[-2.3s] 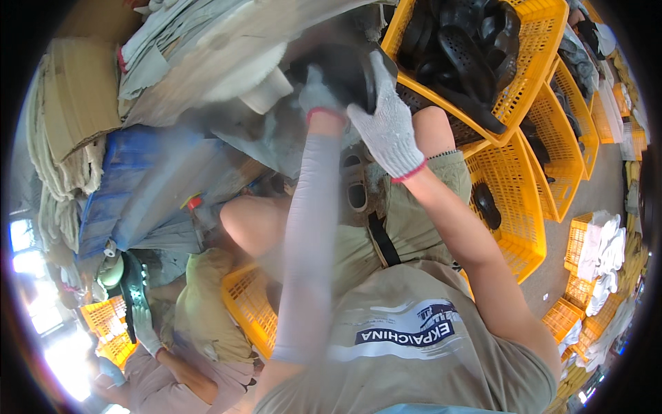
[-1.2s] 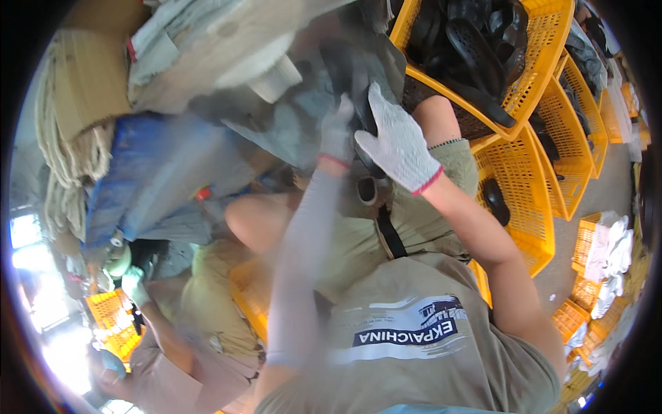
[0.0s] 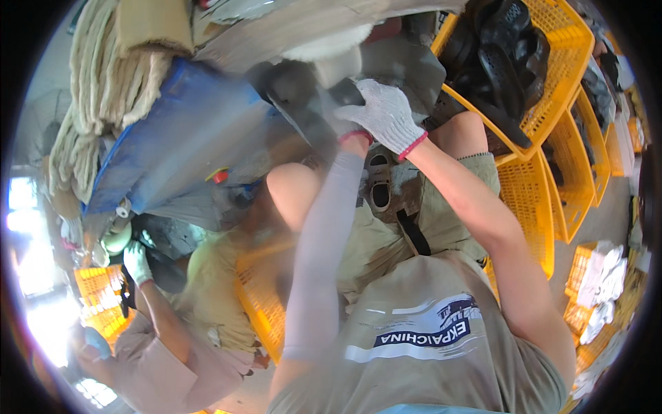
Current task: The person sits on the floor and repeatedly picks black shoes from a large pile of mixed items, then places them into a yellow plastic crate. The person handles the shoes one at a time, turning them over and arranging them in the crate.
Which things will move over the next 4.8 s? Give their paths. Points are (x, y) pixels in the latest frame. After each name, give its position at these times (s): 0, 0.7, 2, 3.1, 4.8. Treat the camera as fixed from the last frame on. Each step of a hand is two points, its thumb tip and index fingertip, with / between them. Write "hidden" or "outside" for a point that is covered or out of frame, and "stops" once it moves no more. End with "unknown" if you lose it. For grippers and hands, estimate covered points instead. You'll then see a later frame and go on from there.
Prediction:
black clog shoe: (344, 95) (348, 102) (345, 93) (414, 155) hidden
black clog shoe: (502, 81) (502, 81) (502, 81) (502, 81) (388, 83)
left hand: (326, 83)/(349, 77) (329, 73)/(340, 69) (330, 87)/(342, 77) (364, 109)/(378, 108) (368, 64)/(367, 72)
right hand: (341, 113)/(357, 92) (344, 119)/(346, 92) (347, 106)/(358, 98) (427, 142)/(415, 141) (392, 84)/(411, 51)

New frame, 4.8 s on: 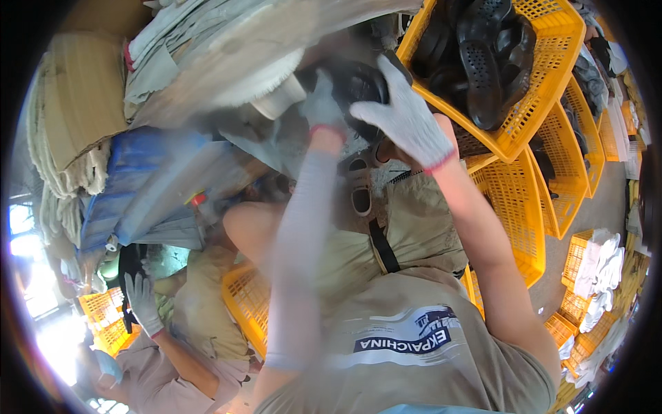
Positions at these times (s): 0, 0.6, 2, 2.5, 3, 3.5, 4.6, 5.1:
black clog shoe: (354, 91) (324, 87) (317, 114) (327, 119) (324, 120) (336, 160) hidden hidden
black clog shoe: (481, 81) (481, 81) (481, 81) (481, 81) (481, 81) (481, 81) (453, 95) (347, 79)
left hand: (327, 77)/(329, 83) (308, 115)/(290, 106) (308, 105)/(314, 95) (306, 91)/(313, 86) (316, 103)/(319, 96) (291, 95)/(300, 88) (432, 93)/(440, 98) (318, 70)/(342, 64)
right hand: (344, 104)/(367, 61) (344, 79)/(345, 81) (319, 152)/(325, 128) (316, 159)/(309, 127) (331, 153)/(331, 132) (301, 149)/(306, 129) (447, 145)/(440, 130) (366, 91)/(387, 53)

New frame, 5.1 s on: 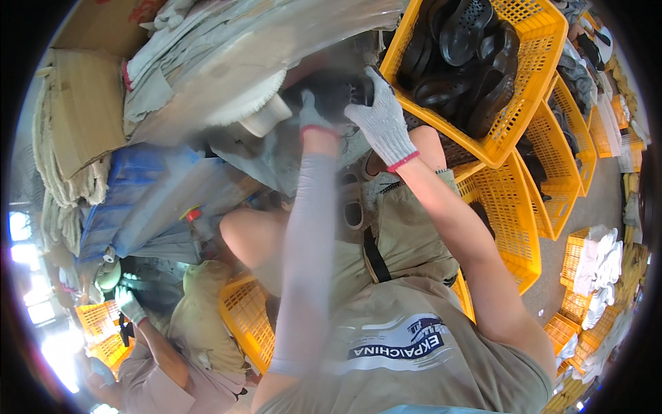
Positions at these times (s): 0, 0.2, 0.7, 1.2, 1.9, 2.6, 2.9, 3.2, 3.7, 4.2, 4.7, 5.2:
black clog shoe: (333, 95) (316, 96) (349, 108) (330, 98) (322, 130) (300, 128) (299, 135) (307, 132) (302, 145) (293, 142) (303, 170) (493, 205)
left hand: (305, 87)/(328, 80) (301, 99)/(301, 96) (316, 90)/(318, 90) (305, 102)/(307, 97) (309, 118)/(304, 112) (288, 120)/(296, 114) (290, 119)/(296, 113) (275, 117)/(290, 104) (276, 123)/(296, 112) (275, 121)/(287, 109) (277, 123)/(273, 119) (443, 144)/(453, 145)
right hand: (348, 106)/(369, 68) (328, 100)/(340, 76) (341, 124)/(369, 80) (348, 109)/(347, 76) (313, 124)/(316, 96) (293, 169)/(306, 150) (296, 170)/(304, 147) (293, 143)/(302, 125) (318, 186)/(314, 167) (297, 146)/(302, 133) (284, 162)/(292, 142) (493, 56)/(501, 57)

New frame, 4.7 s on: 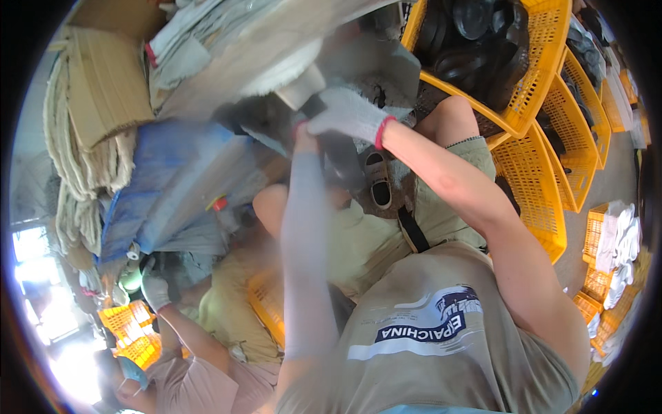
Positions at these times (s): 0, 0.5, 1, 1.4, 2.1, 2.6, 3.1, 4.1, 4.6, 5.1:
black clog shoe: (336, 145) (523, 172) hidden hidden hidden hidden hidden hidden hidden hidden
black clog shoe: (507, 81) (507, 81) (527, 74) (374, 85) (344, 100) (367, 70) (339, 88) (334, 115) (334, 107) (351, 141)
left hand: (305, 102)/(299, 99) (472, 112)/(481, 113) (442, 73)/(449, 74) (351, 74)/(372, 68) (332, 91)/(322, 97) (327, 64)/(341, 61) (322, 105)/(311, 112) (289, 112)/(298, 102) (298, 103)/(315, 97) (297, 96)/(316, 89)
right hand: (319, 136)/(324, 117) (507, 28)/(514, 29) (542, 72)/(548, 55) (417, 115)/(421, 66) (336, 69)/(344, 62) (393, 87)/(399, 60) (353, 74)/(353, 67) (329, 152)/(333, 134) (325, 131)/(334, 111) (325, 139)/(327, 110)

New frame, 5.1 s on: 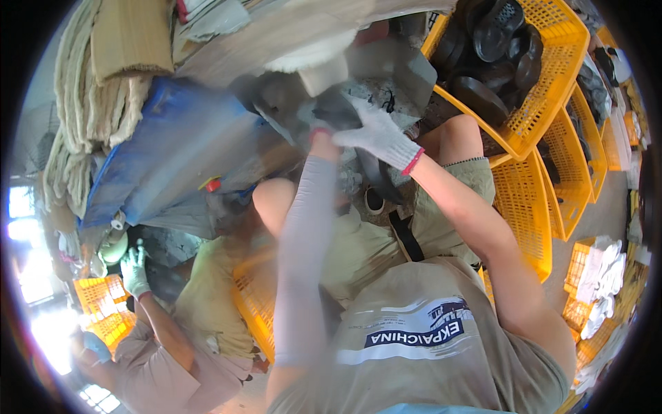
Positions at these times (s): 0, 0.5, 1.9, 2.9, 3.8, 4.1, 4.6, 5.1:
black clog shoe: (357, 140) (355, 132) (365, 153) (462, 159) hidden hidden hidden hidden
black clog shoe: (480, 100) (480, 100) (480, 100) (480, 100) (385, 91) (366, 73) (380, 115) (374, 72)
left hand: (310, 88)/(330, 83) (318, 104)/(341, 93) (319, 93)/(335, 88) (434, 89)/(457, 94) (381, 83)/(402, 78) (349, 64)/(365, 65) (354, 74)/(356, 78) (343, 59)/(362, 55)
right hand: (336, 132)/(341, 104) (362, 154)/(362, 117) (343, 142)/(342, 130) (444, 65)/(439, 63) (430, 130)/(439, 89) (387, 79)/(405, 50) (369, 78)/(380, 56) (404, 82)/(412, 54)

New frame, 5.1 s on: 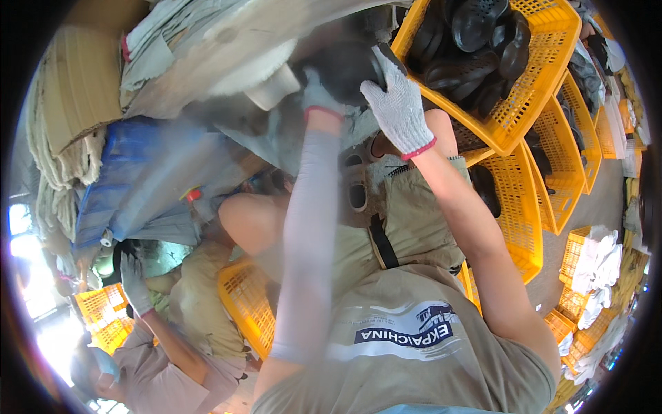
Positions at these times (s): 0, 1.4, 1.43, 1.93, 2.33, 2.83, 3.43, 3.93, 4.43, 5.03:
black clog shoe: (343, 70) (345, 125) (345, 128) (330, 115) (314, 102) (339, 139) (315, 121) (342, 130) (388, 156) hidden
black clog shoe: (477, 21) (477, 21) (477, 21) (477, 21) (477, 21) (477, 21) (477, 21) (477, 21) (477, 21) (492, 42)
left hand: (308, 61)/(329, 55) (342, 104)/(343, 106) (343, 105)/(340, 109) (307, 105)/(326, 100) (282, 102)/(294, 91) (291, 99)/(308, 91) (293, 99)/(298, 88) (270, 99)/(288, 87) (390, 113)/(345, 92) (386, 77)/(411, 93)
right hand: (367, 83)/(375, 51) (361, 166)/(364, 130) (360, 171)/(354, 139) (311, 161)/(319, 135) (300, 123)/(311, 107) (302, 150)/(300, 105) (326, 165)/(317, 130) (294, 137)/(296, 105) (393, 148)/(381, 118) (498, 62)/(500, 55)

